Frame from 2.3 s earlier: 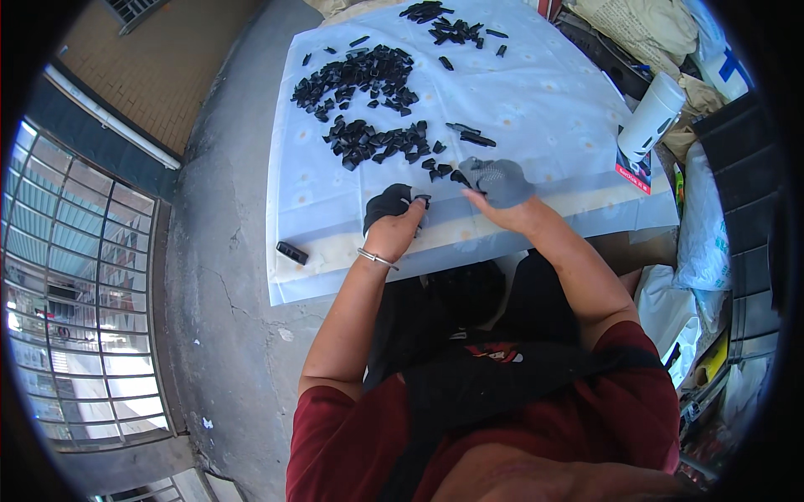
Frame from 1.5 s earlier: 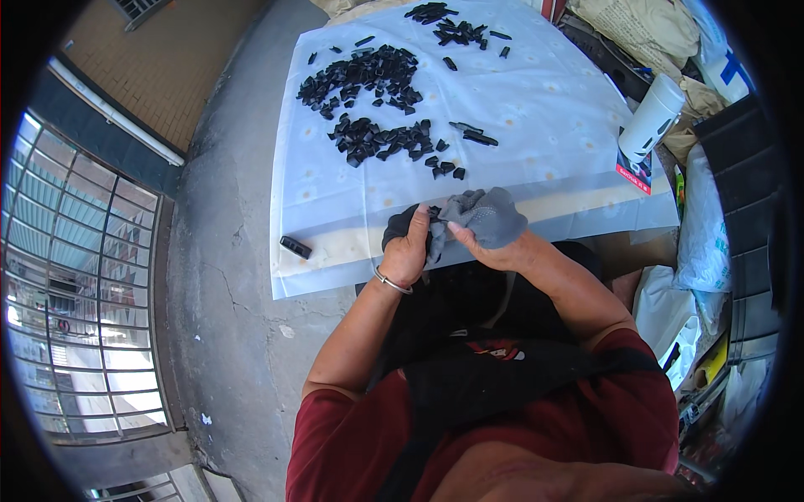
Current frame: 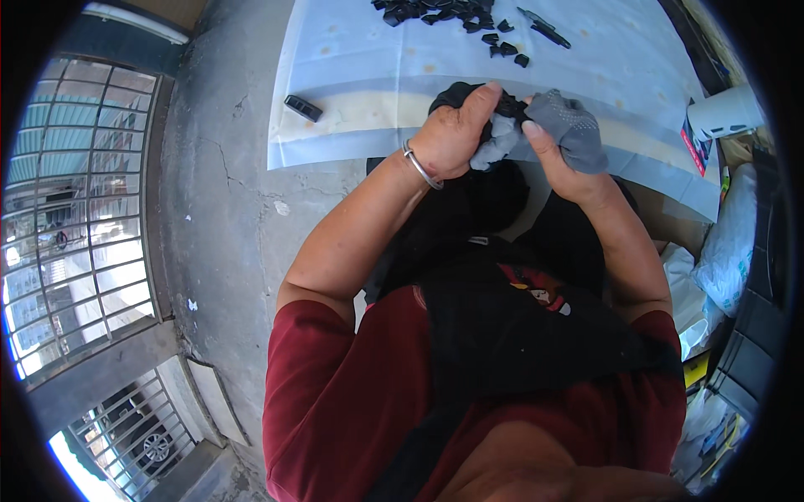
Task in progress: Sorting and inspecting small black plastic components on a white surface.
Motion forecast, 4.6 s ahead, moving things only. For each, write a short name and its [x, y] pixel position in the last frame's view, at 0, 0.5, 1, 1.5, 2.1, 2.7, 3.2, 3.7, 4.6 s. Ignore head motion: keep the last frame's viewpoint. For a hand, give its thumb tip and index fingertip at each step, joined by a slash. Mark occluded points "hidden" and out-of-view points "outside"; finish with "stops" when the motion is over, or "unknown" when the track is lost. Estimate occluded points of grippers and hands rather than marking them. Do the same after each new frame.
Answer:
long black plastic clip: [513, 109] [500, 120] [547, 61] [562, 69] stops
small black plastic cap: [502, 100] [496, 116] [427, 113] hidden hidden hidden hidden hidden hidden
left hand: [500, 87]/[517, 104] [491, 99]/[511, 117] [412, 95]/[425, 132] [243, 138]/[272, 161] [283, 150]/[308, 180] [322, 141]/[340, 171] [234, 154]/[264, 179] [204, 174]/[231, 191] [206, 163]/[232, 175]
right hand: [527, 126]/[523, 118] [526, 149]/[521, 123] [569, 72]/[569, 53] [600, 173]/[573, 137] [476, 230]/[470, 227] [482, 205]/[475, 218] [667, 193]/[658, 174] [738, 295]/[756, 179] [606, 302]/[602, 209]

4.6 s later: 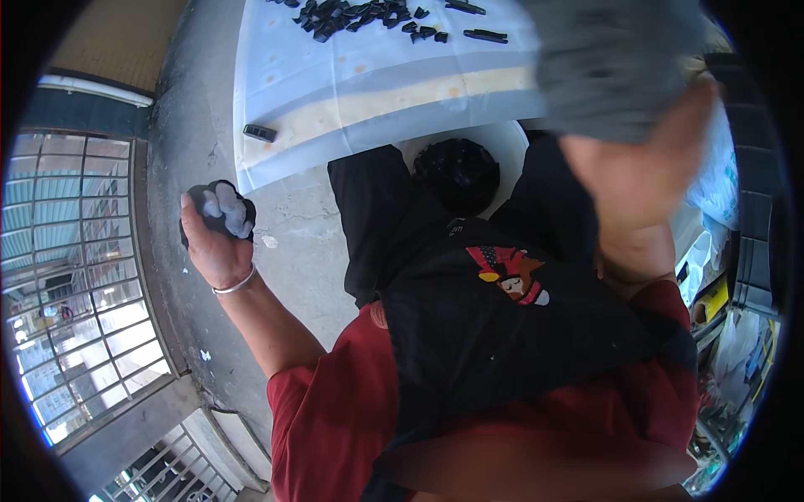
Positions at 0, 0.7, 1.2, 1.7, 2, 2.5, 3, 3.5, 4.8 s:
long black plastic clip: [485, 35] [485, 35] [485, 35] [485, 35] [493, 26] [429, 129] [412, 150] [416, 150] hidden
small black plastic cap: hidden [275, 130] [359, 99] [339, 139] [428, 119] [386, 151] [397, 152] [401, 151] hidden
left hand: [181, 192]/[204, 198] [256, 129]/[286, 139] [338, 91]/[366, 111] [324, 135]/[355, 145] [410, 113]/[420, 124] [372, 149]/[389, 153] [381, 146]/[394, 146] [385, 140]/[402, 142] [413, 112]/[424, 135]
right hand: [553, 194]/[508, 105] [429, 175]/[418, 176] [260, 147]/[201, 118] [495, 29]/[491, 12] [503, 33]/[496, 14] [449, 132]/[437, 115] [438, 158]/[425, 145] [444, 159]/[434, 149] [451, 143]/[439, 131]

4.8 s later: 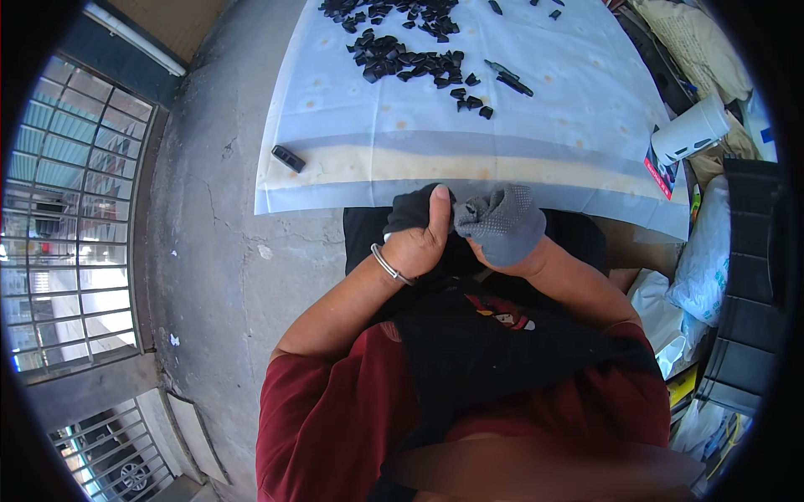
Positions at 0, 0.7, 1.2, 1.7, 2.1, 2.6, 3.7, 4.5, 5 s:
long black plastic clip: [514, 83] [514, 83] [519, 106] [467, 144] [448, 169] [368, 201] hidden hidden hidden
long black plastic clip: [501, 69] [501, 69] [501, 69] [501, 69] [501, 69] [501, 69] [501, 69] [499, 98] [506, 116]
left hand: [442, 186]/[446, 207] [462, 164]/[448, 160] [459, 108]/[466, 101] [444, 164]/[443, 128] [443, 181]/[443, 157] [359, 185]/[388, 206] [427, 190]/[425, 201] [473, 117]/[477, 107] [471, 120]/[476, 113]
right hand: [469, 222]/[461, 210] [505, 171]/[505, 153] [531, 107]/[520, 88] [486, 157]/[483, 140] [453, 191]/[444, 161] [388, 208]/[378, 190] [441, 217]/[433, 196] [508, 102]/[506, 96] [512, 127]/[511, 114]

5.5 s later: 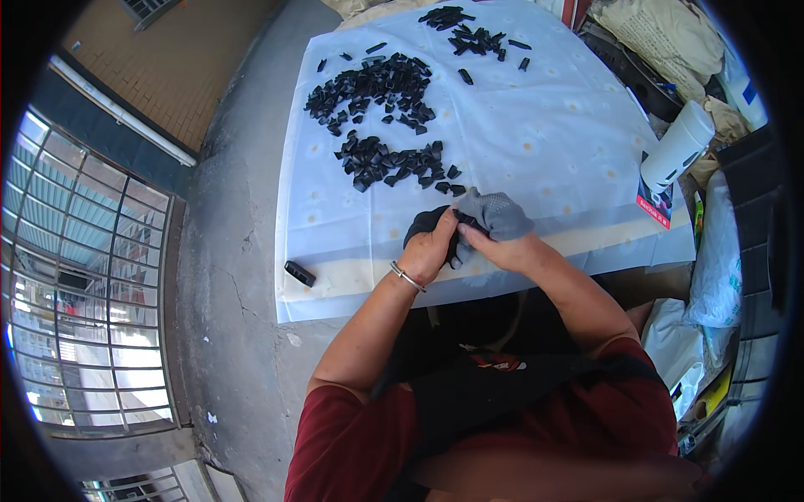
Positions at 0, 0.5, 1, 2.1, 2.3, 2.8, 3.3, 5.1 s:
bunch of small black plastic caps: [413, 110] [413, 110] [413, 110] [412, 86] [412, 97] [443, 138] stops
bunch of long black plastic clips: [479, 41] [479, 41] [479, 41] [479, 41] [479, 41] [479, 41] [457, 74] [505, 165]
left hand: [453, 208]/[462, 221] [432, 203]/[440, 226] [429, 208]/[442, 238] [418, 245]/[413, 244] [416, 255]/[414, 249] [412, 249]/[413, 251] [415, 255]/[412, 249] [489, 218]/[483, 212]
right hand: [464, 227]/[459, 208] [473, 236]/[464, 221] [474, 241]/[469, 231] [424, 76]/[423, 62] [402, 80]/[403, 66] [505, 39]/[521, 37] [450, 76]/[449, 69] [505, 226]/[503, 205]

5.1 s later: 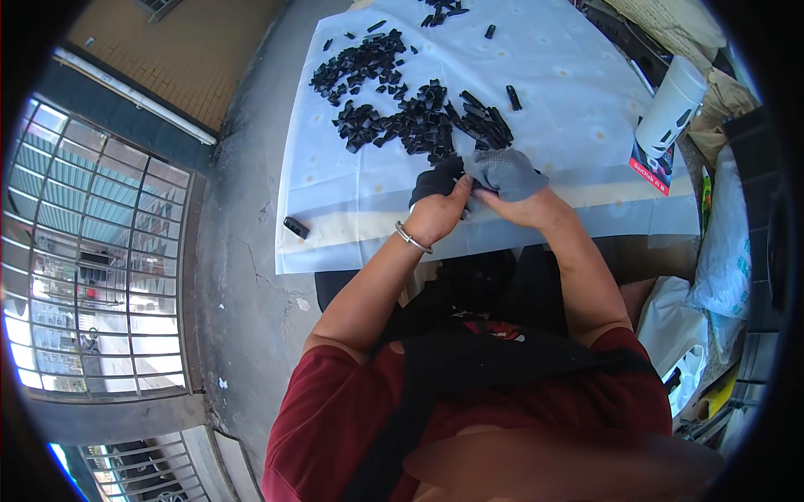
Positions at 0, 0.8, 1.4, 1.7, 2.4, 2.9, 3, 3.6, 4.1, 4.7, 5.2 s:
long black plastic clip: hidden [497, 158] [502, 176] [471, 181] [451, 201] [458, 192] [457, 196] [457, 204] hidden hidden hidden
left hand: [469, 175]/[466, 171] [458, 189]/[461, 177] [444, 191]/[441, 186] [449, 196]/[453, 200] [442, 190]/[455, 203] [432, 181]/[443, 207] [433, 181]/[444, 208] [448, 192]/[448, 210] [433, 162]/[431, 150] [428, 141]/[426, 131] [433, 161]/[422, 155]
right hand: [483, 181]/[479, 161] [508, 169]/[510, 153] [497, 186]/[492, 158] [484, 198]/[473, 166] [461, 208]/[457, 195] [474, 203]/[478, 192] [474, 203]/[479, 194] [464, 220]/[458, 209] [506, 161]/[490, 153] [496, 149]/[489, 138] [473, 178]/[470, 164]

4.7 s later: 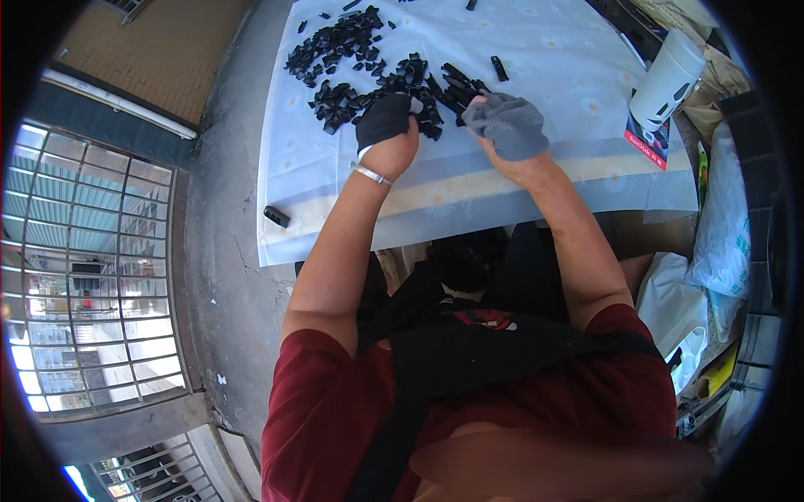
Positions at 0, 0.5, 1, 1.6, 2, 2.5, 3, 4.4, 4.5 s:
long black plastic clip: hidden [449, 141] [437, 181] [445, 174] [447, 174] [443, 196] hidden hidden hidden
long black plastic clip: hidden [506, 117] [506, 117] [506, 117] [506, 117] [506, 117] [488, 115] [443, 176] [441, 179]
left hand: [411, 116]/[408, 106] [417, 137]/[405, 131] [436, 167]/[443, 174] [419, 156]/[437, 179] [420, 154]/[434, 183] [431, 178]/[428, 191] [436, 154]/[437, 144] [416, 165]/[433, 176] [416, 164]/[430, 183]
right hand: [484, 122]/[476, 111] [460, 153]/[457, 138] [448, 189]/[443, 171] [465, 188]/[461, 175] [470, 189]/[463, 176] [457, 199]/[454, 182] [498, 137]/[490, 121] [461, 189]/[461, 174] [463, 190]/[463, 176]

